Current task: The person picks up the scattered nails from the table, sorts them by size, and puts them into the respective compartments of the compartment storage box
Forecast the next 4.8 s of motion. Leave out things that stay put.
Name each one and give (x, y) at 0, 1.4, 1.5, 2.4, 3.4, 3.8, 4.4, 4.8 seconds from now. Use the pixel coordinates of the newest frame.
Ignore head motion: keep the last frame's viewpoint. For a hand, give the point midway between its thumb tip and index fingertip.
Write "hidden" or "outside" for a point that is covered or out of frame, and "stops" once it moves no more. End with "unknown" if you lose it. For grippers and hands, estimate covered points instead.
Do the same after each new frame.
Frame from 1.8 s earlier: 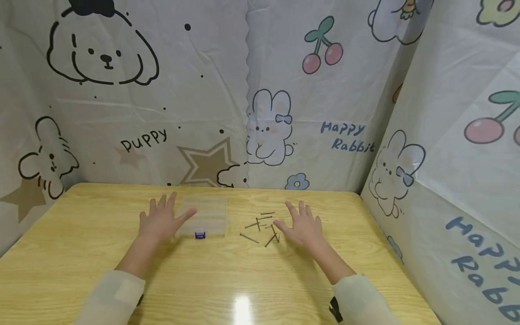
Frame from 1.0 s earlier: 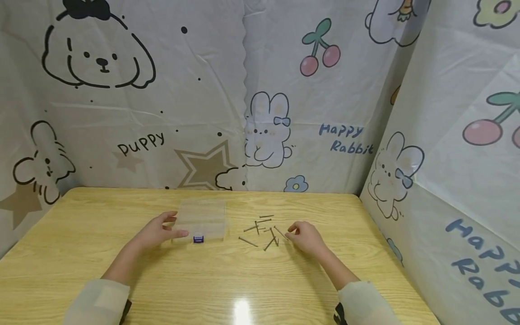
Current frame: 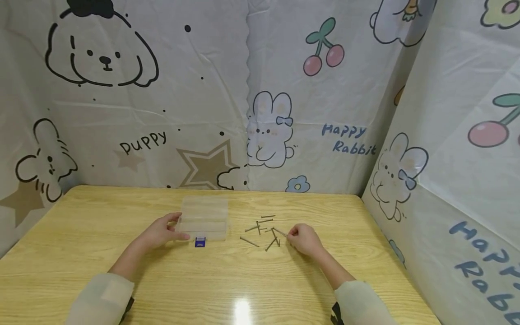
long metal nail: (282, 233) (254, 225) (253, 225) (236, 226) (205, 229) (193, 229) (189, 230) (188, 230)
right hand: (288, 235) (263, 227) (261, 227) (246, 228) (217, 229) (206, 230) (202, 230) (201, 230)

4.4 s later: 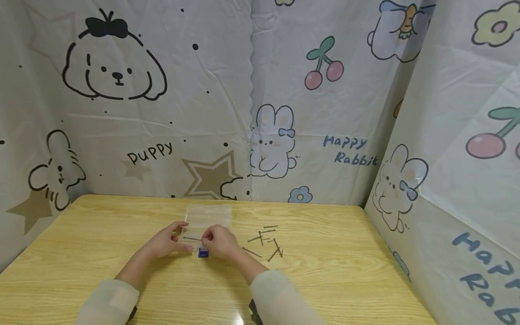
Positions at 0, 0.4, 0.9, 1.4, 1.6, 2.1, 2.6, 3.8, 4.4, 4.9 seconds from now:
right hand: (205, 239) (204, 238) (203, 238) (206, 234) (212, 233) (238, 230) (269, 229) (280, 252) (284, 246) (287, 240)

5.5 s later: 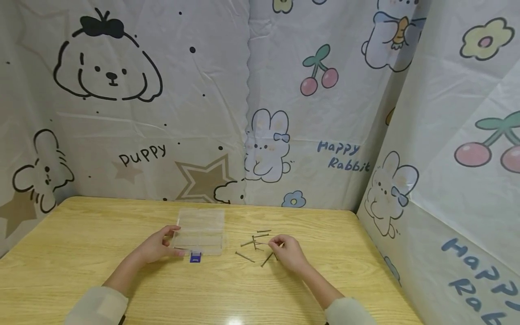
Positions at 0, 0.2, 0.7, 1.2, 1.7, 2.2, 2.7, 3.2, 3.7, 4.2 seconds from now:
long metal nail: (262, 243) (257, 242) (242, 239) (223, 241) (206, 241) (193, 241) (184, 241) (184, 242) (183, 245) (183, 248)
right hand: (269, 241) (265, 240) (251, 237) (233, 239) (217, 239) (203, 239) (195, 238) stops

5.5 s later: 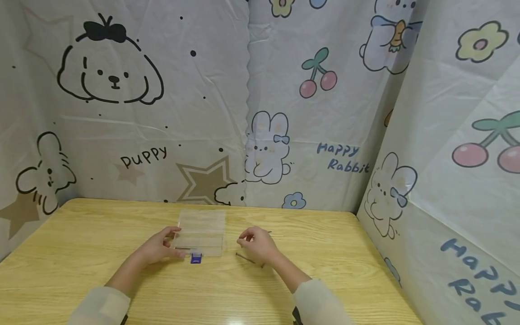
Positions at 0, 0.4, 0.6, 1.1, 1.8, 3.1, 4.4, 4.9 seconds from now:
long metal nail: (266, 260) (266, 260) (266, 260) (267, 260) (264, 259) (249, 244) (208, 242) (195, 242)
right hand: (239, 238) (251, 239) (259, 242) (270, 249) (271, 253) (258, 245) (219, 241) (207, 241)

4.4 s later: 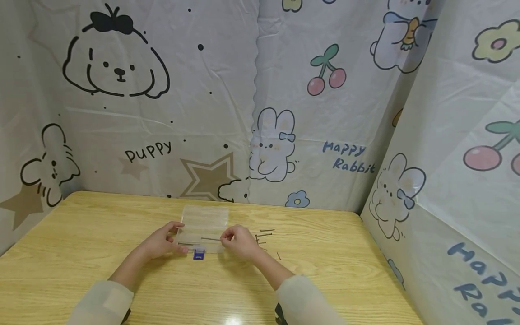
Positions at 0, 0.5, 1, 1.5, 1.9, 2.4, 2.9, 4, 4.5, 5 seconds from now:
long metal nail: (211, 239) (199, 239) (189, 239) (189, 241) (189, 240) (189, 241) (188, 243) (189, 245) hidden hidden
right hand: (222, 238) (210, 238) (202, 239) (201, 240) (201, 240) (201, 240) (201, 240) (218, 237) (233, 241) (247, 250)

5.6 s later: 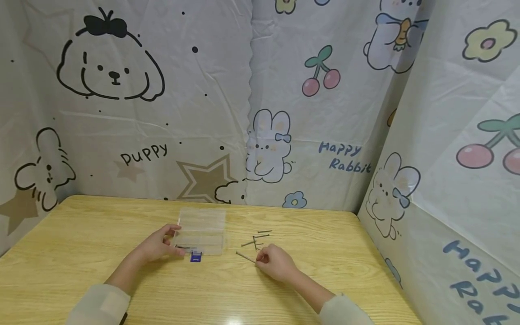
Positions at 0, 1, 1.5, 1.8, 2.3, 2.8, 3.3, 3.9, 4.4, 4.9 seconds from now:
long metal nail: (246, 257) (245, 257) (244, 259) (244, 255) (239, 248) (229, 246) (218, 243) (199, 242) (188, 242) (186, 242)
right hand: (256, 261) (254, 260) (254, 260) (254, 256) (250, 250) (240, 247) (230, 244) (213, 242) (203, 243) (200, 244)

